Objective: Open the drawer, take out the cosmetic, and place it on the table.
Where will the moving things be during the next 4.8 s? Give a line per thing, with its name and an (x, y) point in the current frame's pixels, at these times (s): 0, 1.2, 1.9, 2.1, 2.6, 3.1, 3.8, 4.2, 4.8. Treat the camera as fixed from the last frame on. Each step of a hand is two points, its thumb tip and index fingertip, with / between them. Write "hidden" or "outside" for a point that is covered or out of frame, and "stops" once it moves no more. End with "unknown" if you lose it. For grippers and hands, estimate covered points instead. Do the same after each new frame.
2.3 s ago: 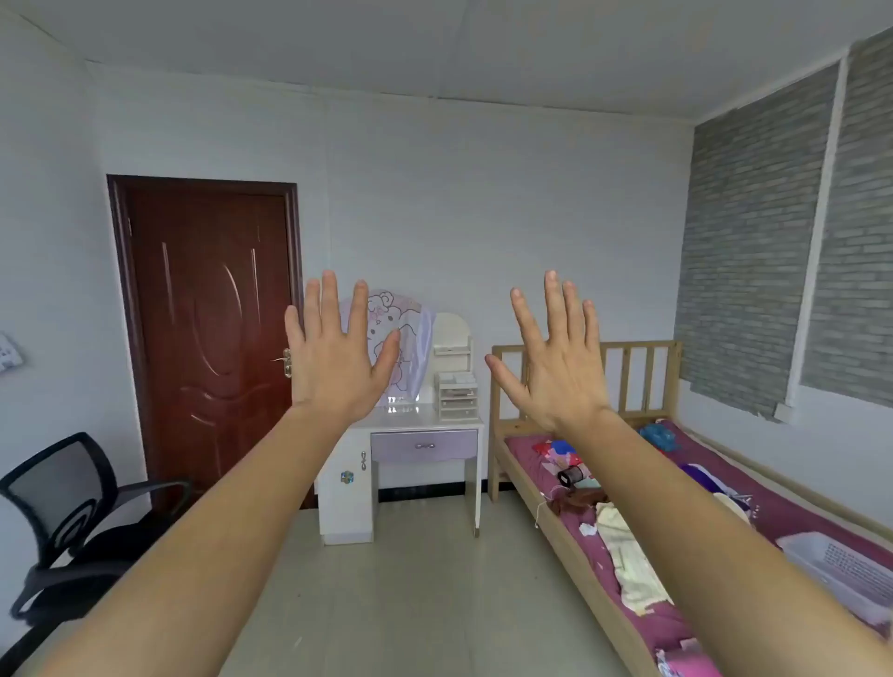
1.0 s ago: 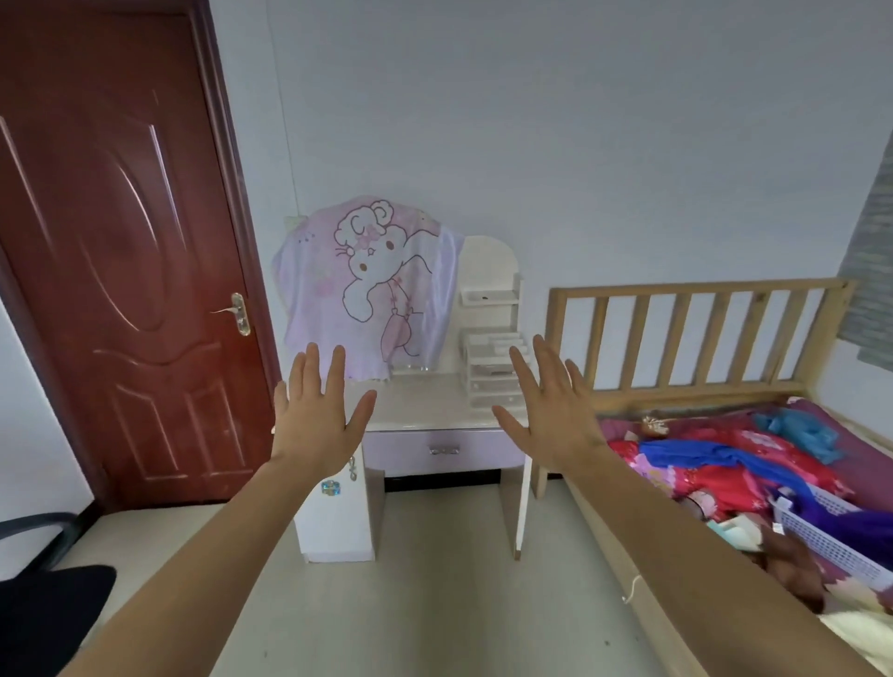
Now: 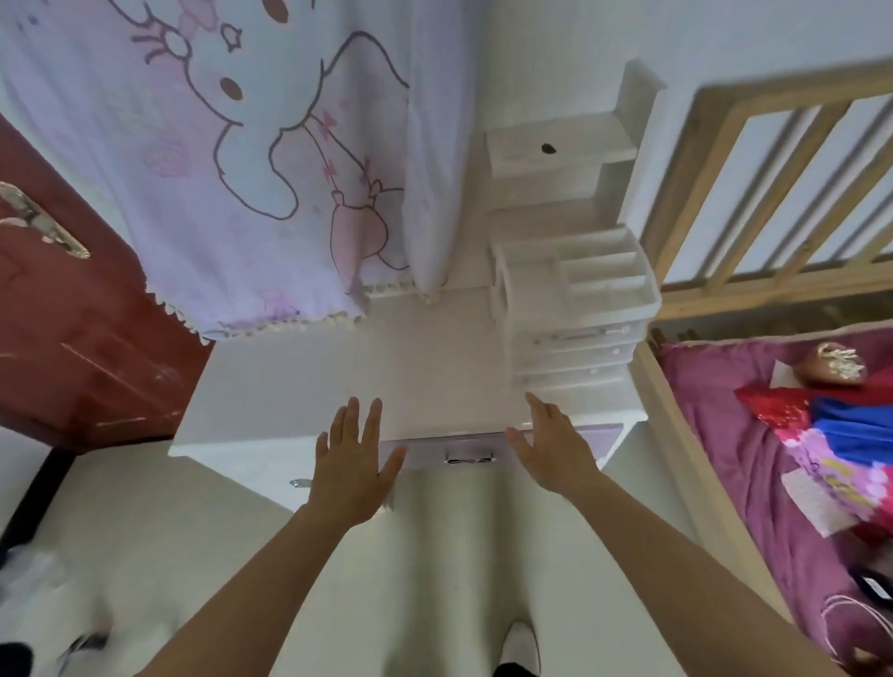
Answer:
lilac-fronted wooden drawer: (470, 451) (475, 451) (483, 469) (484, 474) (484, 479) (486, 482) (475, 474) stops
left hand: (402, 444)/(373, 397) (416, 453)/(395, 414) (417, 453)/(393, 415) (413, 516)/(399, 468) (388, 523)/(386, 520) (382, 539)/(387, 531) (396, 506)/(395, 508) (369, 487)/(369, 460) (374, 489)/(378, 468)
right hand: (513, 428)/(530, 393) (474, 469)/(473, 462) (480, 494)/(475, 492) (481, 499)/(477, 495) (479, 518)/(484, 517) (481, 527)/(486, 520) (494, 522)/(511, 519) (414, 491)/(408, 473) (445, 482)/(447, 452)

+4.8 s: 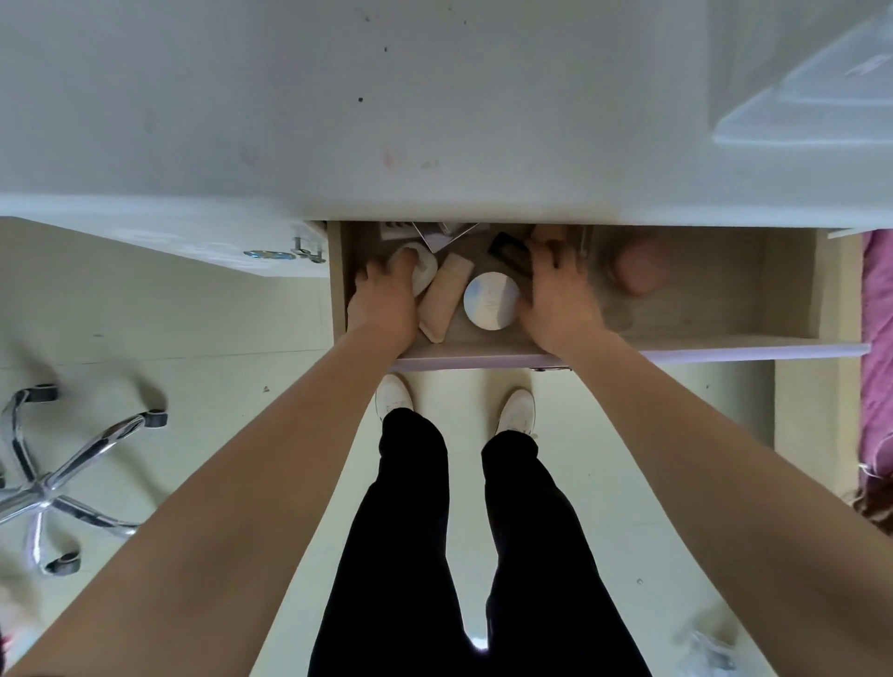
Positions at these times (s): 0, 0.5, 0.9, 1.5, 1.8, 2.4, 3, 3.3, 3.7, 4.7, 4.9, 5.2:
white oval cosmetic bottle: (416, 267) (426, 272) (415, 277) (286, 207) (175, 151) (26, 7) (76, 6) stops
dark foundation bottle with black cap: (512, 254) (515, 271) (520, 278) (504, 243) (454, 169) (266, 15) outside stops
peach cosmetic tube: (444, 296) (444, 296) (444, 296) (444, 296) (444, 296) (444, 296) (444, 296) (444, 296) (454, 279) (285, 75) (255, 42) (281, 39)
round silver-lidded powder jar: (491, 300) (491, 300) (491, 300) (491, 300) (491, 300) (491, 300) (491, 300) (491, 300) (491, 306) (453, 119) (387, 87) (380, 76)
left hand: (405, 294)/(407, 257) (433, 293)/(425, 247) (417, 281)/(393, 267) (298, 219)/(263, 199) (187, 166)/(151, 161) (72, 55)/(49, 51) (74, 48)/outside (313, 186)/(324, 163) (445, 306)/(423, 286) (272, 87)/(290, 109) (265, 111)/(249, 73) (328, 195)/(336, 182)
right hand: (527, 294)/(530, 242) (529, 293)/(538, 271) (529, 292)/(550, 288) (504, 256)/(500, 278) (442, 142)/(454, 191) (264, 39)/(289, 9) (286, 133)/(280, 116) (508, 289)/(518, 281) (477, 321)/(513, 290) (482, 92)/(482, 106) (415, 83)/(415, 90) (461, 170)/(450, 160)

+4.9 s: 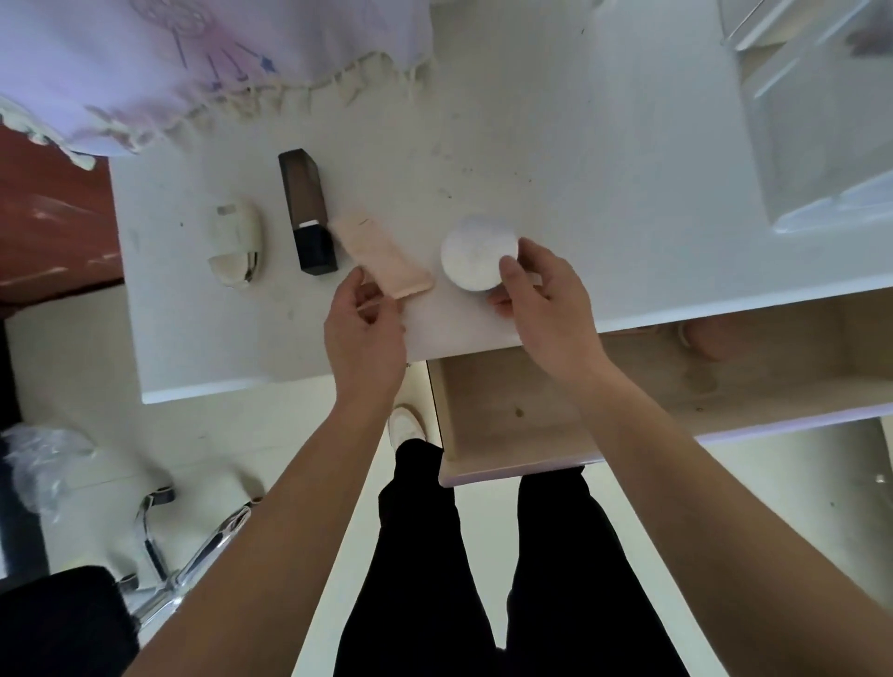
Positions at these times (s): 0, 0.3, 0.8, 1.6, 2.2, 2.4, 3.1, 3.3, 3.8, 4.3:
peach cosmetic tube: (382, 255) (412, 261) stops
false eyelash tray: hidden hidden hidden (553, 364) (546, 378) (544, 392) (438, 162) (413, 135) (290, 156) (301, 160)
mirrored rectangular compact: hidden hidden hidden (564, 384) (575, 401) (610, 389) (599, 212) (552, 207) (390, 210) (382, 223)
left hand: (386, 294)/(367, 263) (448, 355)/(454, 344) (527, 349)/(503, 329) (544, 412)/(521, 336) (523, 418)/(508, 349) (543, 395)/(520, 365) (395, 172)/(398, 186) (382, 170)/(387, 181) (248, 173)/(232, 178) (407, 239)/(394, 223)
right hand: (509, 256)/(502, 250) (558, 316)/(548, 312) (583, 339)/(598, 311) (595, 388)/(589, 335) (582, 405)/(586, 378) (616, 384)/(622, 381) (631, 227)/(620, 220) (578, 231)/(581, 213) (413, 242)/(408, 205) (574, 296)/(571, 316)

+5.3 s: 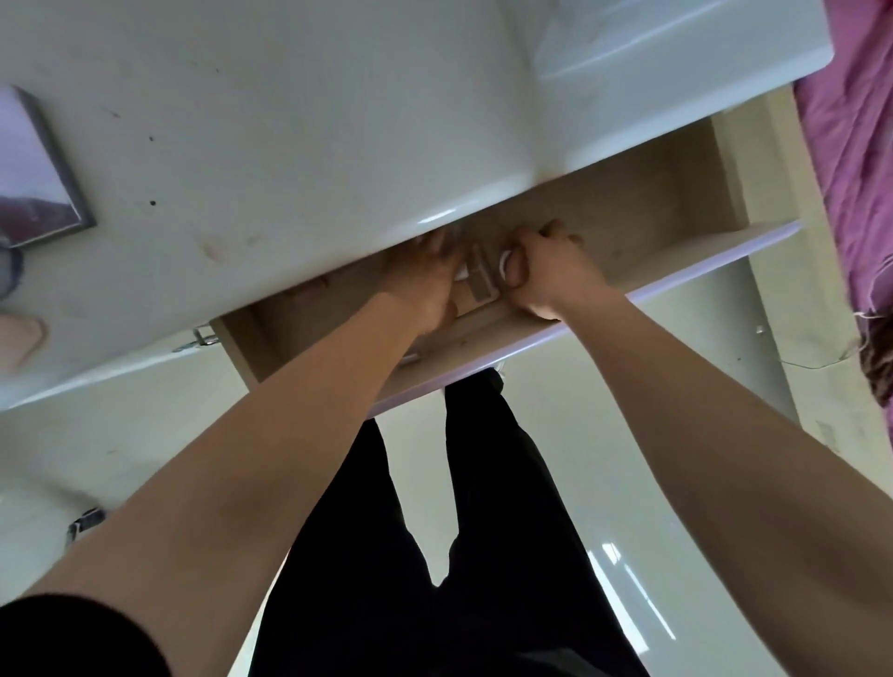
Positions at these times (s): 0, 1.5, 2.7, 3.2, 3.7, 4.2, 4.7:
brown contour palette: (472, 286) outside outside stops
clear pastel concealer palette: (462, 268) outside outside stops
rounded pink compact: (522, 267) (235, 204) (221, 196) stops
small round concealer pot: (505, 264) hidden (135, 212) stops
nine-pan eyeshadow palette: hidden hidden hidden hidden hidden (418, 324) (385, 333)
pale silver makeup case: hidden hidden hidden hidden hidden (328, 317) (334, 358)
left hand: (449, 306)/(470, 237) outside (307, 369)/(293, 309) (339, 273)/(314, 252) (333, 276)/(319, 283) (336, 343)/(307, 295) (350, 373)/(318, 379)
right hand: (519, 274)/(516, 242) (178, 253)/(179, 171) (355, 289)/(366, 255) (412, 319)/(397, 268) (360, 267)/(365, 242) (410, 325)/(419, 290) (370, 320)/(373, 312)

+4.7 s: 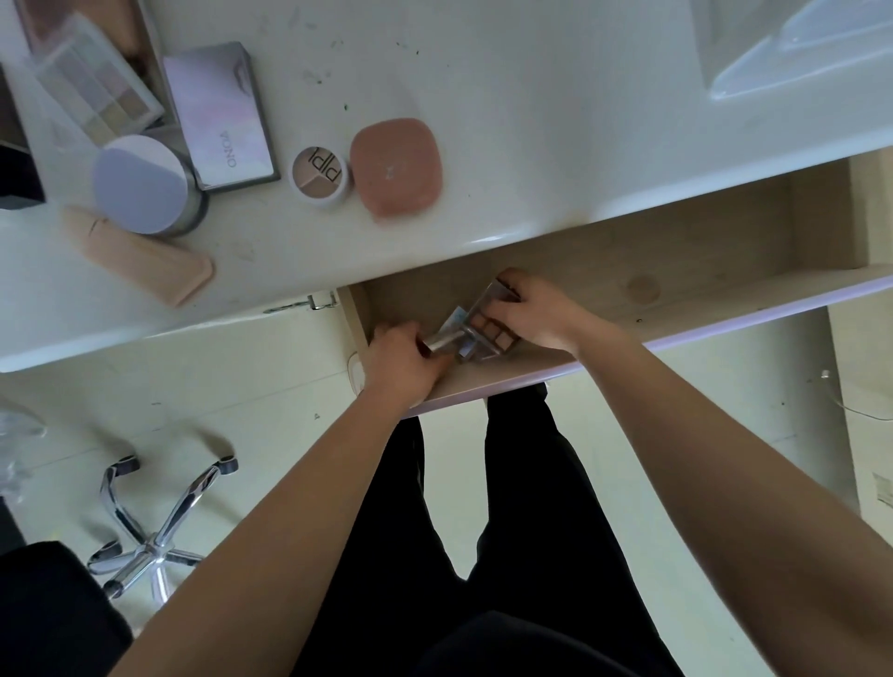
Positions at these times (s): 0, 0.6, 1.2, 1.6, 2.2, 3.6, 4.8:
lilac-fronted wooden drawer: (614, 286) (614, 286) (614, 286) (614, 286) (614, 286) (614, 286) (643, 345)
nine-pan eyeshadow palette: (491, 321) (476, 332) (500, 289) (369, 73) (387, 72) stops
pale silver makeup case: (444, 338) (439, 343) (386, 270) outside outside stops
small pink blush case: hidden hidden (383, 295) (252, 76) (287, 67) stops
small square labelled clear case: (458, 329) (458, 329) (458, 329) (458, 329) (449, 339) (209, 31) (209, 31)
left hand: (454, 354)/(425, 356) (439, 371)/(435, 342) (422, 299)/(391, 277) outside/(162, 5) (435, 343)/(436, 326) (240, 176)/(221, 161) (516, 445)/(496, 440)
right hand: (486, 305)/(487, 299) (462, 333)/(466, 312) (506, 289)/(488, 271) (374, 92)/(370, 76) (493, 321)/(478, 315) (402, 154)/(405, 130) (636, 405)/(654, 387)

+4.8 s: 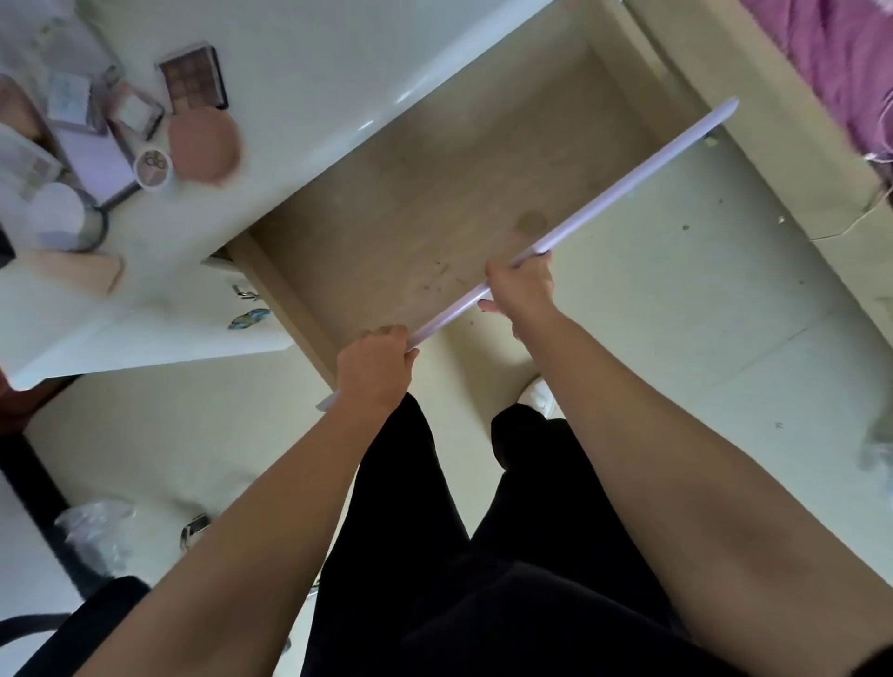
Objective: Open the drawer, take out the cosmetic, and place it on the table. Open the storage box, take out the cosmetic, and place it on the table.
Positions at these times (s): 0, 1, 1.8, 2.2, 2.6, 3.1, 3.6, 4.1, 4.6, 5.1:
lilac-fronted wooden drawer: (481, 216) (453, 184) (444, 168) (462, 179) (458, 161) (424, 147) stops
left hand: (411, 344)/(395, 346) (360, 315)/(342, 307) (355, 293)/(340, 294) (373, 321)/(367, 309) (356, 280)/(342, 275) (319, 214)/(265, 131) (308, 210)/(271, 131) outside outside outside
right hand: (495, 269)/(526, 258) (466, 232)/(460, 244) (459, 214)/(457, 229) (473, 221)/(470, 238) (454, 186)/(449, 204) (380, 65)/(403, 122) (345, 70)/(393, 121) outside outside outside

